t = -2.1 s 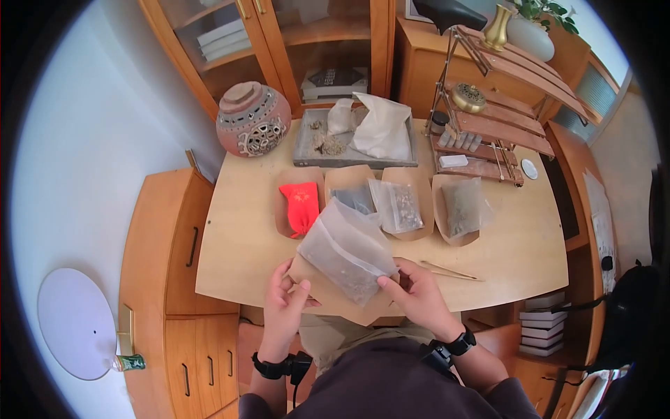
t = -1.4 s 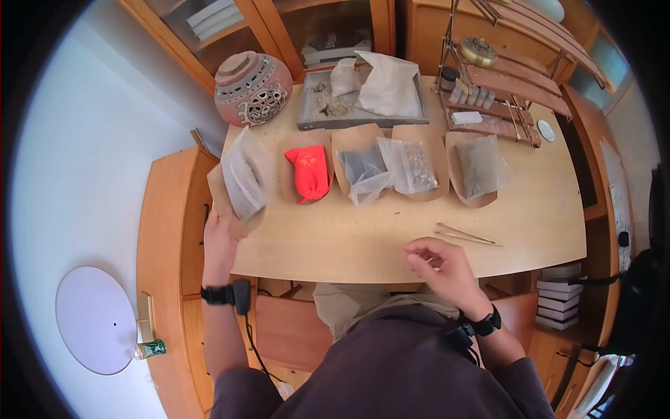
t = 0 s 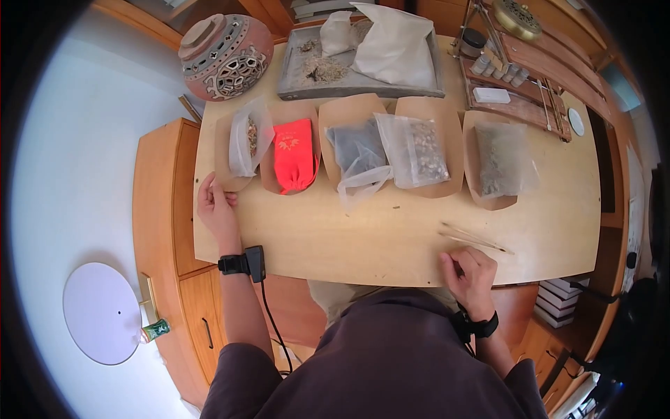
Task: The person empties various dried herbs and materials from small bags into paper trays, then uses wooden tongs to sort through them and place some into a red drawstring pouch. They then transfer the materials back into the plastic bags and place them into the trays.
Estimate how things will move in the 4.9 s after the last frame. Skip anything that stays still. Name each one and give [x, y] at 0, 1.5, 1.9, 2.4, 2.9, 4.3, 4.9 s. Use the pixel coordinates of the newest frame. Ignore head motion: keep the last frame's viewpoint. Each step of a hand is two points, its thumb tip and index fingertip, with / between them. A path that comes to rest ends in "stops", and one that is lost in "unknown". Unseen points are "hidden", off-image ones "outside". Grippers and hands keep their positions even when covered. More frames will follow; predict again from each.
paper tray with red drawstring pouch: [292, 153] [292, 153] [292, 153] [292, 153] [290, 149] [258, 189] [187, 225]
paper tray with bag of pale chopped pieces: [423, 150] [423, 150] [423, 150] [423, 150] [423, 150] [408, 128] [272, 199]
left hand: [216, 182]/[216, 173] [220, 181]/[214, 172] [218, 178]/[214, 170] [258, 201]/[272, 206] [274, 184]/[288, 193] [242, 240]/[261, 250] [192, 268]/[214, 270]
right hand: [446, 254]/[454, 262] [445, 255]/[453, 262] [464, 211]/[468, 204] [462, 195]/[471, 185] [456, 206]/[468, 180] [464, 173]/[464, 152] [309, 232]/[308, 223]

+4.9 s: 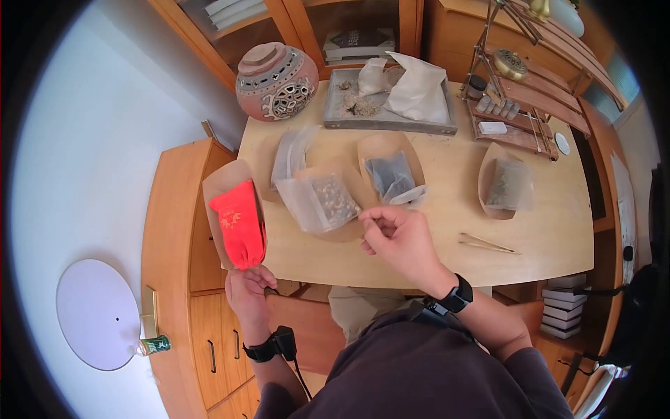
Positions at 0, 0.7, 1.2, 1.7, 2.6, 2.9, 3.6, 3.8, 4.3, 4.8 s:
paper tray with red drawstring pouch: [237, 220] [298, 214] [469, 210] [476, 181] [463, 174] stops
paper tray with bag of black material: [390, 173] [390, 173] [390, 173] [390, 173] [390, 173] [394, 173] [352, 203] [342, 209] [434, 203] [512, 195]
paper tray with bag of pale chopped pieces: [327, 201] [339, 189] stops
paper tray with bag of green herbs: [506, 183] [506, 183] [506, 183] [506, 183] [511, 183] [535, 198] [424, 166] [405, 167] [406, 157] [406, 157]
left hand: [232, 265]/[254, 269] [275, 261]/[300, 266] [431, 239]/[444, 260] [459, 209]/[466, 223] [409, 213]/[416, 221] [392, 201]/[400, 211] [342, 244]/[358, 259] [333, 254]/[351, 267] [422, 253]/[431, 269] [419, 239]/[425, 245]
right hand: [365, 225]/[361, 220] [368, 250]/[364, 232] unknown

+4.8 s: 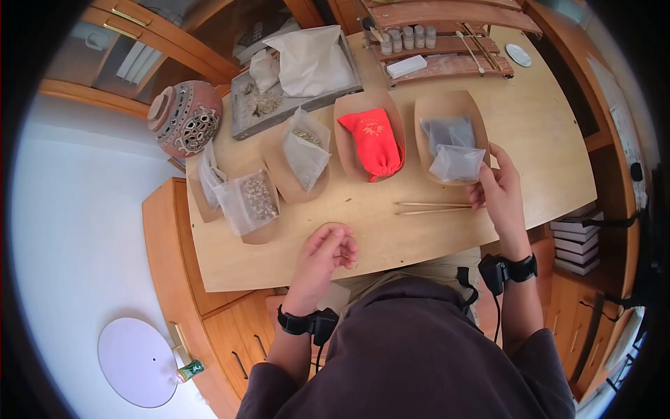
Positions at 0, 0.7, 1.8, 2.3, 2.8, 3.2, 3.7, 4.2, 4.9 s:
paper tray with bag of brown herbs: [208, 183] [208, 183] [208, 183] [208, 183] [208, 183] [208, 183] [208, 183] [208, 183] [202, 202]
paper tray with red drawstring pouch: [372, 139] [372, 139] [247, 179] stops
paper tray with bag of pale chopped pieces: [252, 202] [252, 202] [209, 253] [218, 249] [375, 194] [384, 140] [379, 130] stops
paper tray with bag of green herbs: [300, 154] [300, 154] [300, 154] [300, 154] [300, 154] [300, 154] [300, 154] [298, 155] [290, 144]
left hand: [337, 229]/[350, 232] [255, 236]/[265, 241] [221, 286]/[237, 286] [229, 288]/[247, 291] [347, 235]/[359, 252] [381, 181]/[390, 198] [318, 211]/[332, 204] [217, 225]/[227, 219] [205, 234]/[220, 236]
right hand: [481, 162]/[482, 144] [416, 180]/[418, 173] [270, 191]/[264, 186] [269, 216]/[273, 195] [402, 239]/[398, 238] [427, 238]/[421, 234] [397, 232]/[396, 221] [323, 181]/[335, 189] [318, 176]/[321, 194]

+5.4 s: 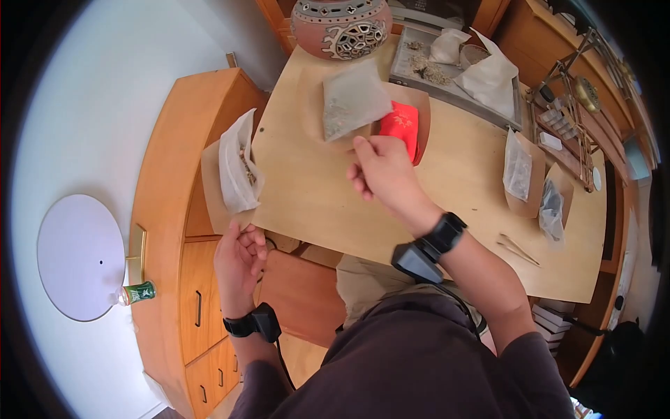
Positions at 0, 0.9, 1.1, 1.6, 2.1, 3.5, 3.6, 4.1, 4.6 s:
paper tray with bag of brown herbs: [234, 170] [471, 188] [474, 166] [468, 144] stops
paper tray with red drawstring pouch: [402, 126] [402, 126] [402, 126] [402, 126] [384, 120] [557, 216] stops
paper tray with bag of black material: [554, 203] [554, 203] [554, 203] [554, 203] [553, 204] [551, 221] [530, 204] [384, 148] [390, 140]
left hand: [230, 220]/[250, 227] [433, 217]/[435, 247] [450, 195]/[452, 218] [403, 166]/[414, 181] [366, 153]/[376, 164] [533, 228]/[526, 239] [516, 230]/[513, 240] [365, 190]/[371, 182] [356, 167]/[365, 165]
right hand: [356, 137]/[350, 160] [489, 245]/[476, 251] [512, 252]/[501, 256] [541, 254]/[534, 250] [562, 237]/[557, 232] [568, 257]/[563, 244] [550, 247]/[545, 231] [529, 215]/[541, 205] [529, 209]/[543, 196]

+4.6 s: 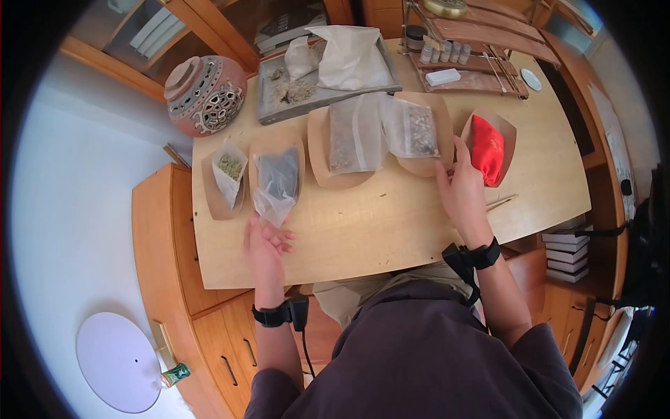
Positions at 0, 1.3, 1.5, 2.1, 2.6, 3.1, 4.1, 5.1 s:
paper tray with red drawstring pouch: [487, 149] [487, 149] [487, 149] [487, 149] [487, 149] [504, 149] [492, 171] [222, 189]
paper tray with bag of pale chopped pieces: [417, 132] [393, 146] [347, 147] [334, 141] stops
paper tray with bag of green herbs: [227, 176] [227, 176] [227, 176] [227, 176] [226, 139] [441, 159] [508, 160] [508, 160]
left hand: [254, 217]/[267, 209] [363, 195]/[374, 200] [288, 225]/[306, 223] [212, 212]/[218, 209] [218, 193]/[220, 185] [402, 190]/[399, 177] [460, 223]/[449, 177] [214, 216]/[215, 208]
right hand: [442, 162]/[453, 140] [444, 176]/[442, 154] [388, 167]/[384, 164] [384, 209]/[384, 195] [514, 178]/[525, 170] [519, 174]/[517, 160] [524, 200]/[523, 172] [412, 226]/[410, 197]

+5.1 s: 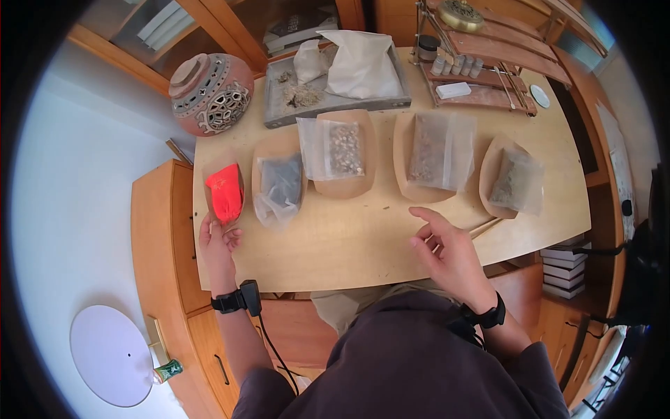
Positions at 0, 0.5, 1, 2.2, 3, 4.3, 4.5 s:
paper tray with bag of brown herbs: [434, 154] [434, 154] [442, 151] [287, 174] stops
paper tray with red drawstring pouch: [224, 192] [227, 193] [227, 193] [227, 193] [227, 193] [213, 182] [268, 163]
paper tray with bag of black material: [278, 181] [278, 181] [278, 183] [322, 241] [450, 153] stops
paper tray with bag of pale chopped pieces: [339, 151] [339, 151] [339, 151] [339, 151] [339, 151] [391, 145] [426, 143]
left hand: [215, 219]/[216, 210] [256, 233]/[255, 225] [272, 217]/[267, 206] [297, 285]/[286, 260] [405, 220]/[401, 201] [208, 219]/[207, 205] [250, 213]/[243, 186]
right hand: [415, 243]/[415, 213] [427, 218]/[430, 203] [436, 197]/[437, 198] [403, 229]/[399, 223] [460, 232]/[458, 222] [416, 189]/[411, 210] [445, 192]/[437, 209]

